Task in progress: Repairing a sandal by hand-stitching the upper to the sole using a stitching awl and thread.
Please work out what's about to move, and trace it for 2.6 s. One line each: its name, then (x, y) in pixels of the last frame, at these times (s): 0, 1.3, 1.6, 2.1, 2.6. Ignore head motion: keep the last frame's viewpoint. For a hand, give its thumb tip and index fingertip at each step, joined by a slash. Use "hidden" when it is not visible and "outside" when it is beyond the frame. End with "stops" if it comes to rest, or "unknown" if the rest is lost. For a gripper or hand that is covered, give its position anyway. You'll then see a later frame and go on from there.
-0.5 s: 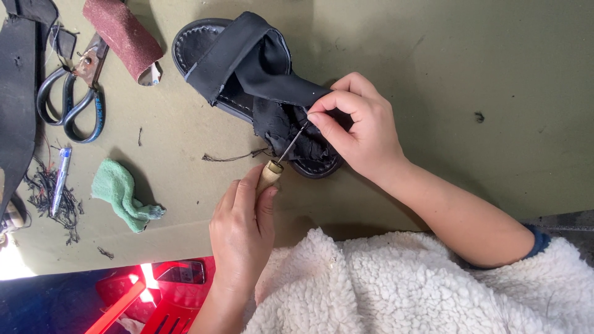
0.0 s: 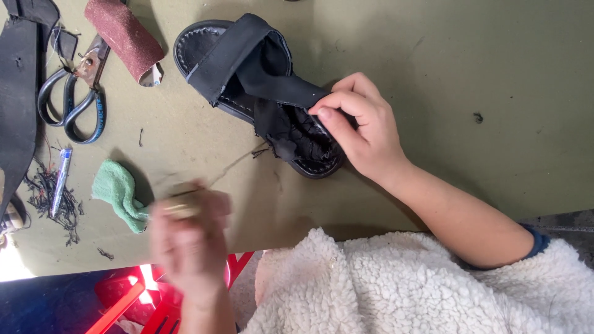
black sandal: (260, 92) (234, 116) (237, 115) (215, 101) (232, 100)
wooden-handled stitching awl: (182, 202) (123, 84) (151, 61) (108, 92) (175, 94)
black stitching thread: (237, 162) (309, 109) (309, 109) (234, 174) (231, 172)
left hand: (187, 225)/(187, 193) (155, 79)/(160, 92) (180, 70)/(166, 73) (146, 92)/(133, 93) (187, 106)/(182, 92)
right hand: (323, 108)/(314, 113) (322, 163)/(312, 155) (286, 200)/(301, 149) (287, 180)/(290, 120) (319, 93)/(295, 85)

